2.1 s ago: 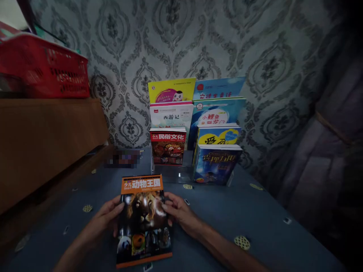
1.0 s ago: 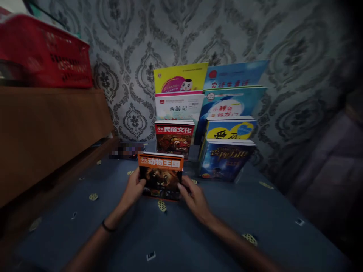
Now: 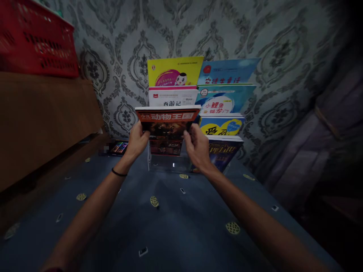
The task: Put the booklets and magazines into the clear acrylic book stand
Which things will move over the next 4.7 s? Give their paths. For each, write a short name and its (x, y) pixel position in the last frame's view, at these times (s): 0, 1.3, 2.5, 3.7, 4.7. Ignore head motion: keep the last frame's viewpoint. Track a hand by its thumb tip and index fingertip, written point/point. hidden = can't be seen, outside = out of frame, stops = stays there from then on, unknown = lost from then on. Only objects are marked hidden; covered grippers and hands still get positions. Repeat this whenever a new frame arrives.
black book with red title band and Great Wall cover: (116, 148) (116, 148) (121, 142) (110, 131) (123, 144)
thin blue booklet with round emblem: hidden hidden hidden (111, 136) (113, 147)
left hand: (147, 134)/(153, 123) (150, 137)/(153, 135) (124, 143)/(124, 142) (103, 129)/(108, 132) (133, 137)/(138, 137)
right hand: (184, 132)/(181, 131) (184, 136)/(182, 138) stops

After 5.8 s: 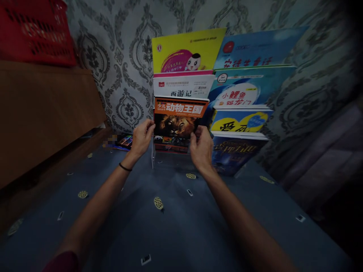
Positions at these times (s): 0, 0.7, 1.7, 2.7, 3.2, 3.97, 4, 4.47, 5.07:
orange and black lion-cover book: (177, 125) (174, 127) (173, 131) (171, 132) (171, 132) (172, 134) (172, 134) (173, 134) (176, 135)
left hand: (154, 125)/(155, 128) (153, 131)/(153, 137) (159, 118)/(167, 107) (155, 116)/(162, 106) (154, 112)/(160, 107) (152, 113)/(155, 107) (152, 113)/(155, 107) (153, 115)/(158, 112) (144, 139)/(149, 132)
right hand: (193, 134)/(192, 131) (192, 137)/(188, 135) (187, 141)/(188, 140) (192, 128)/(201, 102) (192, 124)/(194, 104) (191, 124)/(195, 104) (191, 125)/(195, 103) (189, 127)/(195, 104) (181, 137)/(198, 115)

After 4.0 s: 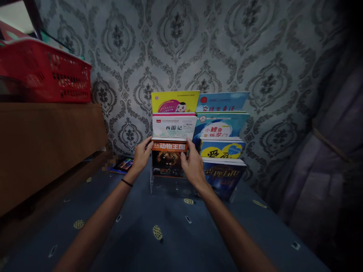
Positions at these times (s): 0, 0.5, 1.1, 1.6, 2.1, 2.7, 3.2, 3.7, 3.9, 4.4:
left hand: (152, 142)/(154, 136) (152, 143)/(156, 140) (144, 163)/(148, 157) (152, 160)/(154, 149) (153, 165)/(153, 150) (151, 165)/(153, 151) (151, 166)/(151, 152) (150, 168)/(152, 155) (143, 170)/(148, 162) (132, 175)/(132, 169)
right hand: (183, 153)/(185, 136) (182, 154)/(185, 136) (176, 163)/(188, 145) (174, 144)/(181, 143) (180, 141)/(185, 138) (177, 141)/(180, 140) (169, 148)/(169, 143) (171, 148)/(168, 141) (170, 159)/(163, 147) (149, 230)/(138, 227)

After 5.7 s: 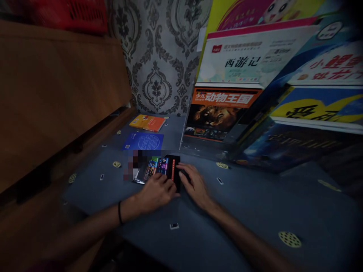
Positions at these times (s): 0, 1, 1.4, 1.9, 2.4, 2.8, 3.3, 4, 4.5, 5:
black book with red title band and Great Wall cover: (156, 171) (153, 171) (165, 178) (171, 184) (173, 185) (176, 185) (175, 183) (179, 188) (173, 187) (171, 186)
left hand: (177, 192)/(171, 188) (158, 150)/(156, 138) (154, 157)/(157, 151) (158, 169)/(162, 164) (157, 167)/(162, 164) (156, 164)/(158, 164) (154, 160)/(156, 166) (151, 155)/(154, 162) (153, 163)/(154, 165) (155, 163)/(155, 163)
right hand: (180, 172)/(174, 167) (167, 191)/(161, 177) (183, 202)/(174, 186) (166, 193)/(161, 182) (187, 178)/(184, 166) (151, 209)/(142, 199) (150, 191)/(142, 184) (148, 176)/(149, 164) (164, 173)/(162, 165) (201, 174)/(193, 168)

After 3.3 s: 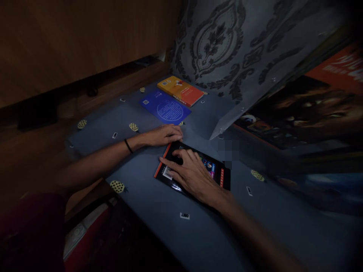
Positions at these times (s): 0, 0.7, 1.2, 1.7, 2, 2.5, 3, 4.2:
black book with red title band and Great Wall cover: (193, 171) (194, 175) (191, 173) (193, 173) (201, 178) (199, 177) (195, 181) (210, 176)
left hand: (183, 138)/(180, 145) (182, 132)/(179, 141) (179, 141)/(178, 143) (182, 142)/(180, 142) (216, 216)/(225, 213) (229, 194)/(233, 187) (227, 171)/(231, 171) (182, 171)/(196, 171)
right hand: (167, 171)/(158, 159) (168, 153)/(171, 140) (188, 158)/(187, 147) (234, 176)/(225, 165) (235, 177)/(224, 165) (239, 176)/(225, 167) (235, 182)/(226, 174) (242, 209)/(226, 187)

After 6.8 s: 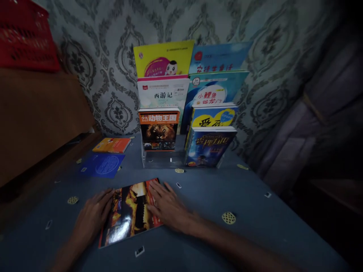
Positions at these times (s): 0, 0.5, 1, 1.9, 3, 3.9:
black book with red title band and Great Wall cover: (132, 212) (137, 207) (148, 209) (150, 210) (149, 213) (146, 211)
left hand: (110, 198)/(116, 192) (110, 200)/(117, 195) (127, 239)/(131, 243) (127, 197)/(128, 185) (128, 194)/(129, 184) (158, 200)/(162, 191)
right hand: (146, 206)/(145, 186) (160, 234)/(153, 188) (160, 183)/(152, 184) (152, 204)/(151, 184) (154, 178)/(148, 170) (153, 174)/(149, 168)

